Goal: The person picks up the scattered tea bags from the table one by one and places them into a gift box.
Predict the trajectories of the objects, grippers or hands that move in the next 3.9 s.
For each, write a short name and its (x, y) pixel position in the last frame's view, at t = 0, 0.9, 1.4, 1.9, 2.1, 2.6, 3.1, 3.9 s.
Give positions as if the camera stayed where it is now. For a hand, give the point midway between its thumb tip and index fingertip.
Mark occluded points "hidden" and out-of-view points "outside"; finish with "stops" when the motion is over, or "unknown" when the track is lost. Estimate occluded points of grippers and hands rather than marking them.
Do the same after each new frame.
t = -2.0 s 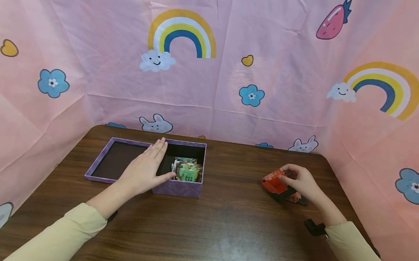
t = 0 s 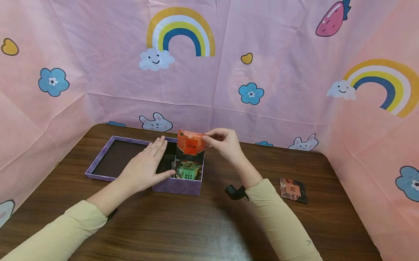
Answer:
red-orange and black tea bag: (191, 145) (188, 163) (188, 168) stops
right hand: (197, 138) (191, 154) (192, 159) (194, 158) (199, 156) (222, 153) (249, 154) (276, 167)

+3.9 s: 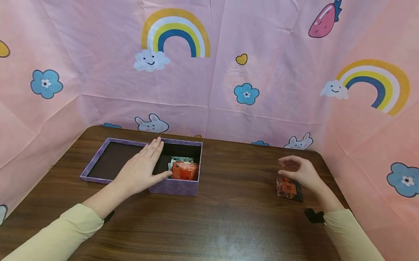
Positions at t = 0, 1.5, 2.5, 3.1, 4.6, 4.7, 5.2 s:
brown and peach patterned tea bag: (289, 188) (287, 186) (286, 182) (283, 172) (223, 138) (219, 139) (198, 142)
right hand: (272, 166) (275, 183) (275, 173) (274, 162) (226, 133) (222, 132) (204, 135)

